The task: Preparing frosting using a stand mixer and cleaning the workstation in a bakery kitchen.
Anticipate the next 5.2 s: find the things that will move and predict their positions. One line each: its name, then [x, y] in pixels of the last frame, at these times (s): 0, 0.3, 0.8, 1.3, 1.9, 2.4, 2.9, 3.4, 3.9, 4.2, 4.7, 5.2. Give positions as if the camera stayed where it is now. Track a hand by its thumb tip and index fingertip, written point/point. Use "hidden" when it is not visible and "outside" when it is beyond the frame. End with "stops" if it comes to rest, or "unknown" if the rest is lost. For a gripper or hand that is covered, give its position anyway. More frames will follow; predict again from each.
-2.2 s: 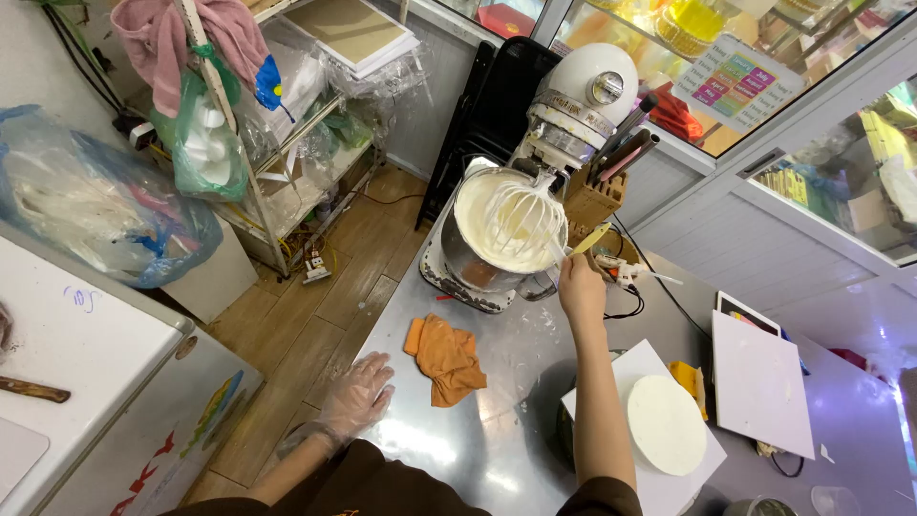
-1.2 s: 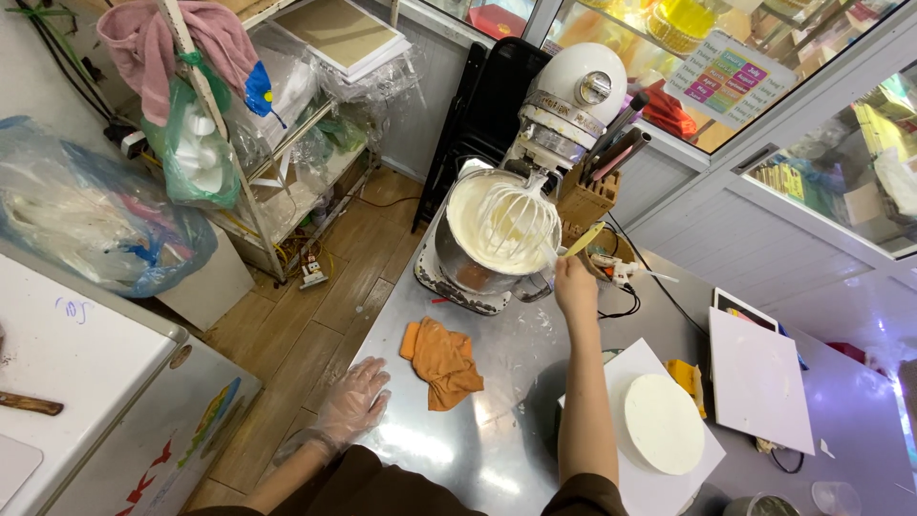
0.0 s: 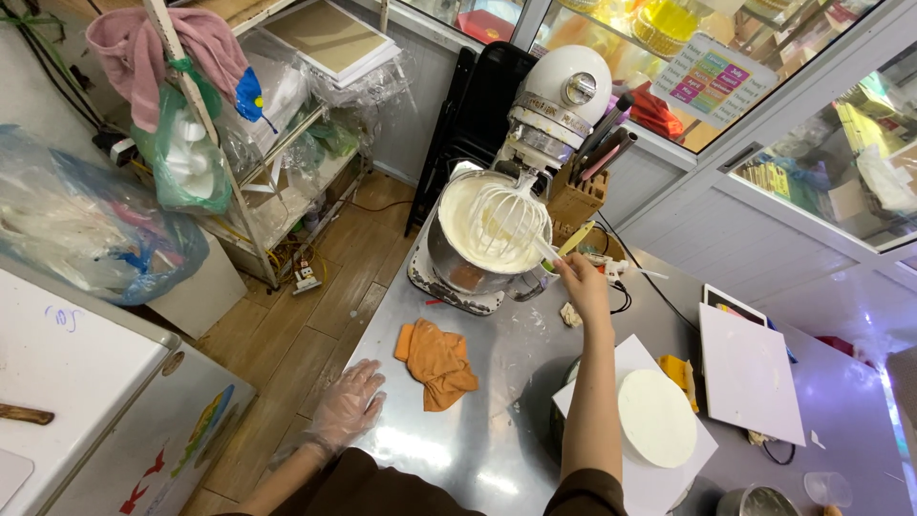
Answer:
white plastic spatula: [536, 241] [533, 240] [535, 240] [524, 243] [522, 245] [532, 238] [522, 243] [541, 264] [588, 230] [571, 229] [572, 225] [562, 255]
right hand: [556, 262]/[559, 271] [544, 245]/[543, 253] [561, 260]/[565, 272] [544, 255]/[550, 262] [537, 250]/[542, 262] [551, 256]/[556, 262] [540, 250]/[548, 259] [570, 290]/[577, 305] [616, 271]/[615, 269] [596, 264]/[597, 264] [599, 263]/[598, 262] [594, 281]/[593, 281]

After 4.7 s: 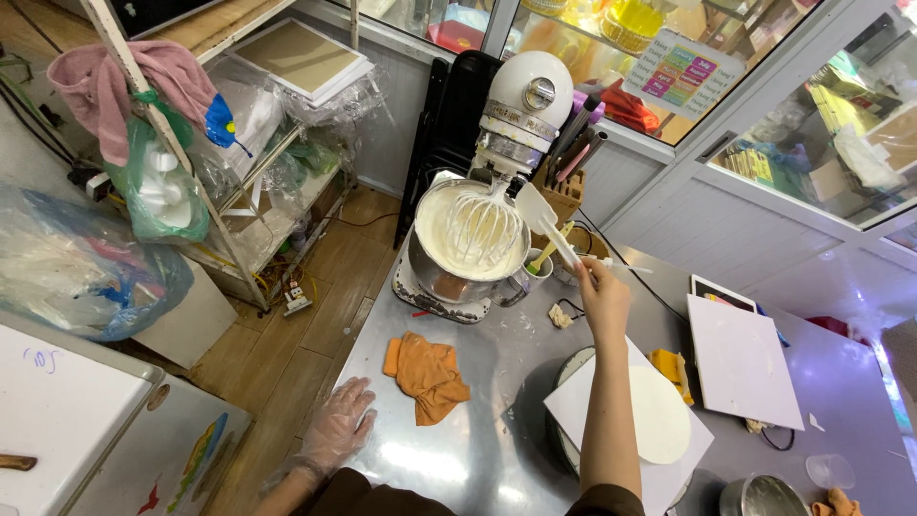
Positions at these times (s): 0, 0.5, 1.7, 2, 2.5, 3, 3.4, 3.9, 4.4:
white plastic spatula: [550, 229] [545, 259] [590, 241] [576, 234] [507, 285] [518, 329] [445, 266] [455, 305] [474, 288]
right hand: [580, 265]/[580, 263] [579, 283]/[577, 283] [627, 284]/[620, 287] [608, 277]/[603, 279] [509, 345]/[512, 328] [503, 391]/[517, 371] [463, 306]/[456, 329] [469, 350]/[463, 362] [487, 353]/[492, 321]

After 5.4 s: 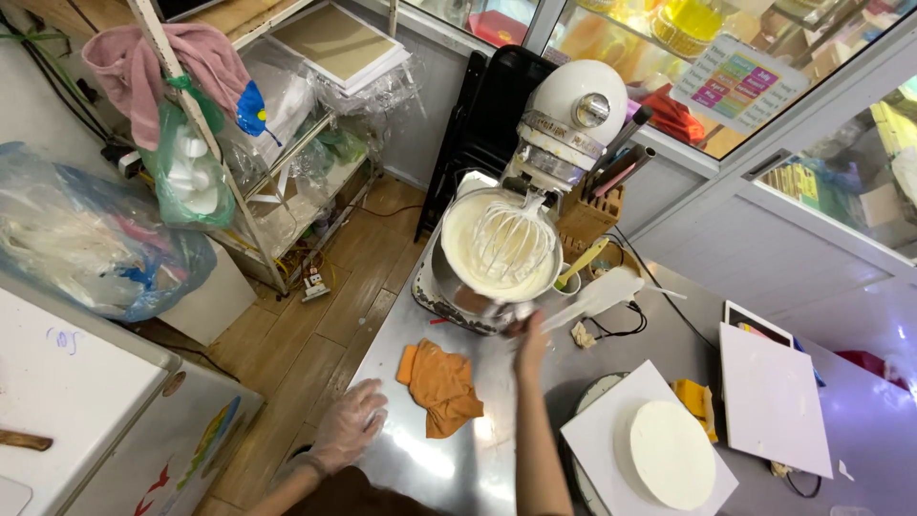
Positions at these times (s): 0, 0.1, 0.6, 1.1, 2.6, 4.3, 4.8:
white plastic spatula: [586, 304] [553, 308] [546, 312] [550, 306] [548, 319] [595, 475] [616, 515]
wire whisk attachment: [513, 238] [513, 238] [516, 241] [528, 282] [520, 261] [472, 412] [525, 411]
steel mixer bowl with handle, filled with frosting: [496, 258] [496, 255] [499, 263] [490, 251] [503, 269] [464, 434] [481, 437]
left hand: [381, 414]/[381, 406] [391, 379]/[395, 361] [503, 203]/[503, 197] [548, 247]/[547, 240] [515, 209]/[502, 202] [493, 364]/[481, 362] [518, 318]/[507, 339]
right hand: [543, 311]/[521, 325] [505, 315]/[486, 327] [507, 314]/[476, 333] [501, 314]/[473, 335] [508, 320]/[478, 337] [518, 506]/outside [562, 495]/[546, 481]

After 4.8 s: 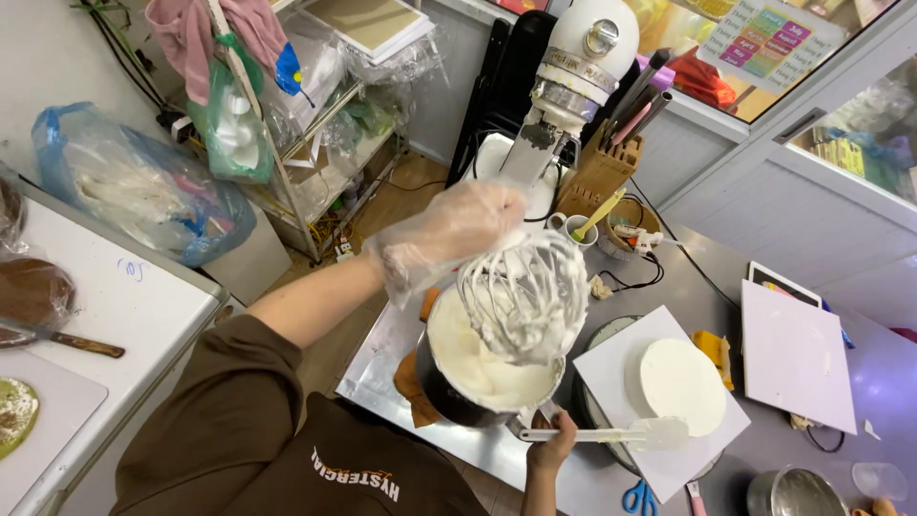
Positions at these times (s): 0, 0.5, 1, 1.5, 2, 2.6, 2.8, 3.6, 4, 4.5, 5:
white plastic spatula: [616, 434] outside outside [622, 500] [619, 486] [616, 479] [616, 480] [615, 473] [610, 465] stops
wire whisk attachment: [523, 291] [536, 305] [539, 322] [522, 318] [528, 348] [494, 336] [485, 337] [523, 332] [494, 326] [485, 313] [489, 328]
steel mixer bowl with handle, filled with frosting: [491, 358] [541, 406] [490, 392] [493, 394] [490, 382] [491, 373] [488, 374] [485, 373] stops
left hand: [517, 205]/[509, 229] [527, 228]/[519, 241] [533, 242]/[531, 258] [516, 249]/[518, 239] [505, 278]/[527, 265] [516, 290]/[506, 286] [491, 304]/[501, 285] [544, 258]/[530, 250] [518, 241]/[485, 267] [469, 251]/[453, 253] [499, 274]/[472, 276]
right hand: [566, 418]/[552, 406] [577, 481]/[564, 472] [545, 472]/[529, 463] [561, 458]/[539, 458] [557, 446]/[538, 440] [555, 444]/[538, 445] [555, 443]/[537, 444] [553, 437]/[531, 432] stops

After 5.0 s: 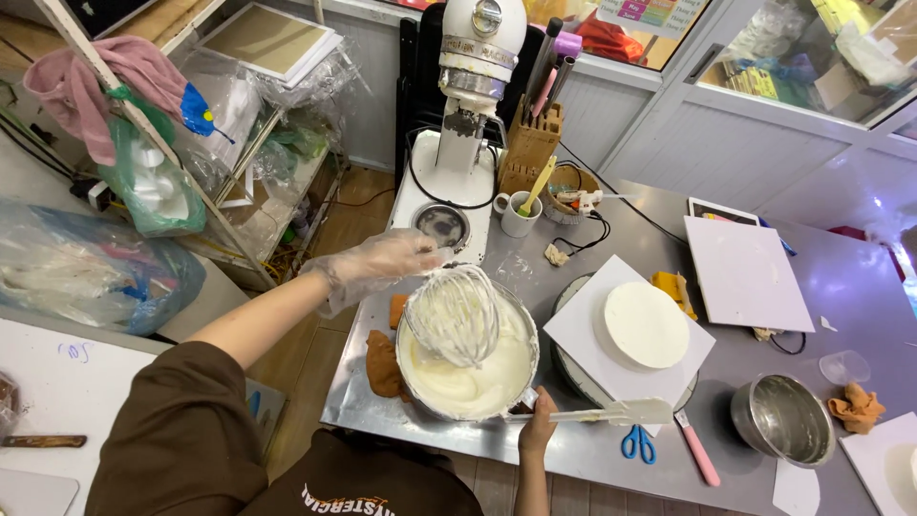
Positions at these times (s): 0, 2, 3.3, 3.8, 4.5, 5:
white plastic spatula: [605, 414] [597, 399] [595, 393] [589, 393] stops
wire whisk attachment: [453, 312] [454, 295] [476, 294] [463, 292] [476, 274] [449, 264]
steel mixer bowl with handle, filled with frosting: [467, 353] [462, 342] [461, 338] [456, 335] stops
left hand: [448, 259]/[426, 268] [448, 239]/[436, 243] [463, 235]/[448, 239] [448, 235]/[439, 240] [450, 221]/[443, 230] [445, 219]/[429, 227]
right hand: [544, 399]/[528, 404] [539, 387]/[525, 378] [536, 382]/[527, 377] [532, 378]/[517, 373] [528, 377]/[515, 375] [528, 375]/[517, 367]

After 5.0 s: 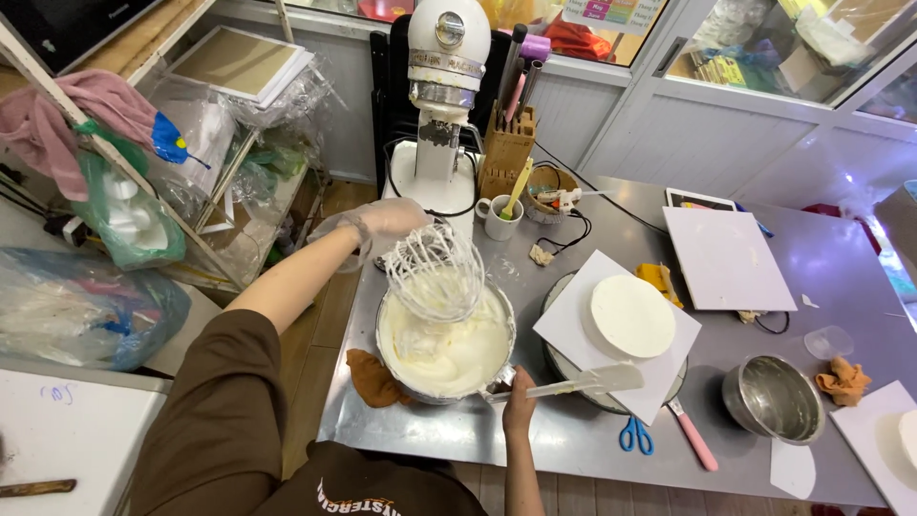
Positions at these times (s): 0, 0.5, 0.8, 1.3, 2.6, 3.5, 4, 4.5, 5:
white plastic spatula: [580, 383] [541, 459] [397, 376] [381, 395] [465, 396] [460, 401] stops
wire whisk attachment: [434, 269] [454, 254] [436, 241] [415, 257] [426, 258] [442, 246] [438, 252] [447, 256] [429, 281]
steel mixer bowl with handle, filled with frosting: [446, 338] [472, 356] [460, 340] [464, 329] stops
left hand: [427, 226]/[412, 234] [440, 199]/[431, 213] [410, 184]/[399, 217] [379, 211]/[380, 234] [366, 196]/[359, 225] [376, 243]/[384, 224] [352, 273]/[385, 251] [396, 218]/[405, 235] [384, 246]/[384, 248]
right hand: [522, 375]/[511, 367] [481, 442]/[464, 437] [380, 390]/[378, 375] [394, 411]/[387, 366] [446, 416]/[444, 399] stops

